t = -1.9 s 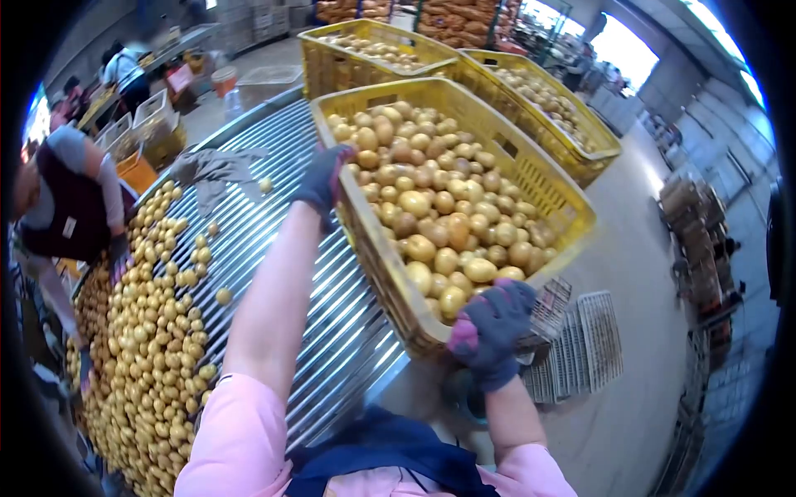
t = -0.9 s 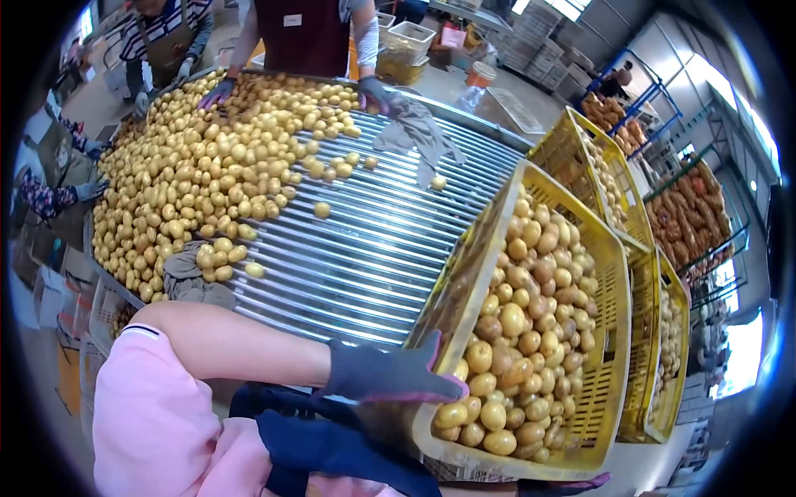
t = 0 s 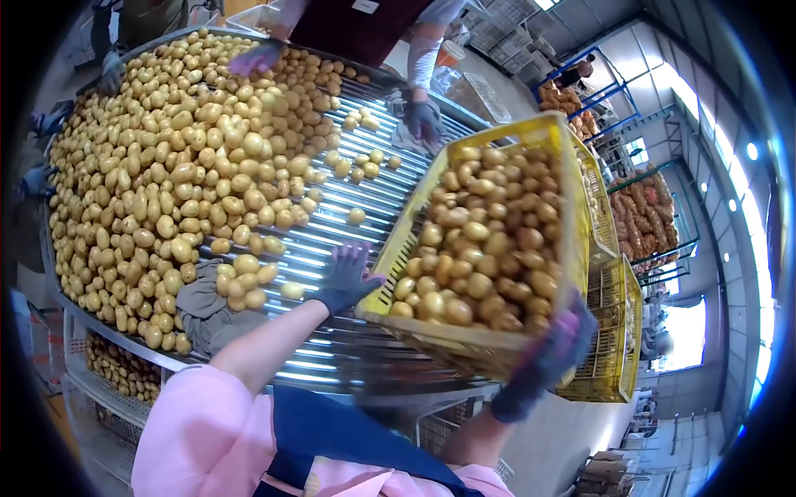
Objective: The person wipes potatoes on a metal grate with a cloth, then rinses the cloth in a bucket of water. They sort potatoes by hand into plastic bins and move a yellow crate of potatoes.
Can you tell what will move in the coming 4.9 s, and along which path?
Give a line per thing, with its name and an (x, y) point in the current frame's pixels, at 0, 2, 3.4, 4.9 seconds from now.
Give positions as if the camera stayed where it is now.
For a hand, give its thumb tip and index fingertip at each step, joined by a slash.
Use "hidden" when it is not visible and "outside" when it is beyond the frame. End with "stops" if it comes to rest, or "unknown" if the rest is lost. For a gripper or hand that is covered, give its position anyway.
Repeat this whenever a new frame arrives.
yellow plastic crate: (479, 248) (432, 191) (588, 472) (508, 445)
left hand: (380, 279)/(367, 250) (321, 273)/(345, 251) (495, 448)/(510, 447) (471, 436)/(472, 434)
right hand: (557, 315)/(564, 297) (572, 250)/(567, 228) outside (503, 483)/(512, 475)

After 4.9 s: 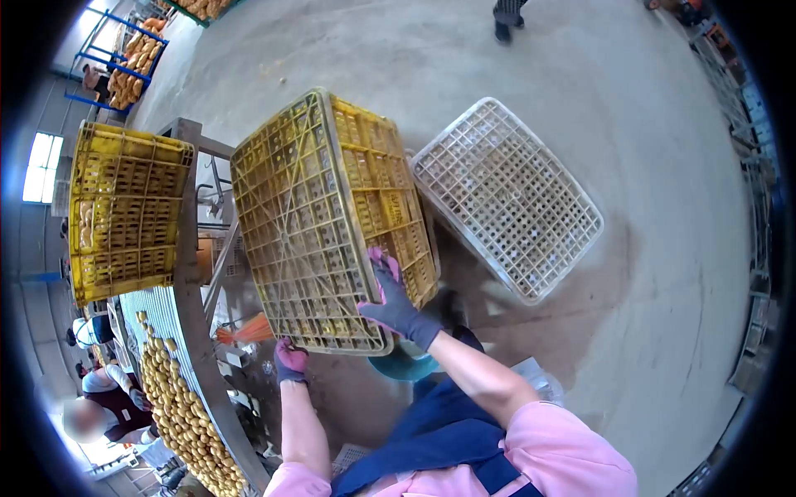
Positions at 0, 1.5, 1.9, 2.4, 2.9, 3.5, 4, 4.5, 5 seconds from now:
yellow plastic crate: (333, 224) (332, 250) stops
grey wiping cloth: hidden (251, 493) (251, 493) outside outside outside outside outside (240, 496)
left hand: (289, 339)/(288, 335) (341, 446)/(339, 436) outside outside outside outside outside outside outside
right hand: (359, 309)/(368, 254) (411, 286)/(412, 273) (262, 470)/(256, 460) (256, 496)/(252, 496) outside outside outside (146, 453)/(138, 444) (211, 462)/(204, 461)

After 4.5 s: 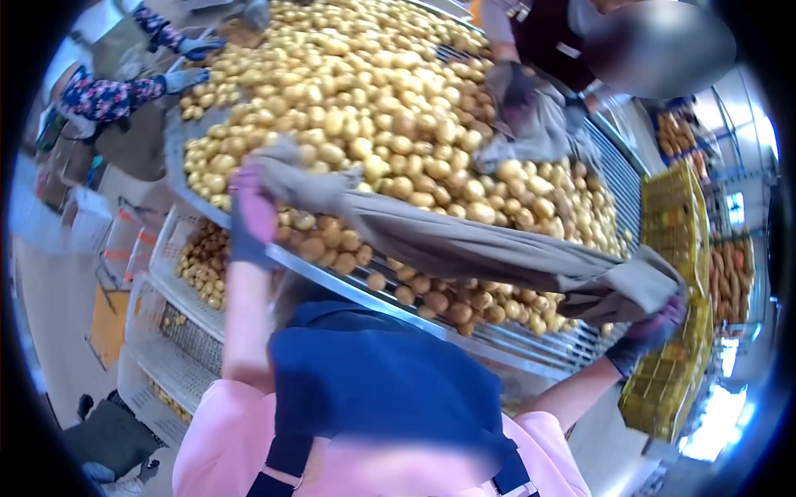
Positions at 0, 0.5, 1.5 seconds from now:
grey wiping cloth: (460, 242) (428, 265) (454, 286)
left hand: (257, 172)/(272, 159) (337, 223)/(340, 206) (468, 233)/(471, 217)
right hand: (663, 300)/(671, 287) (529, 288)/(537, 270) (533, 219)/(539, 209)

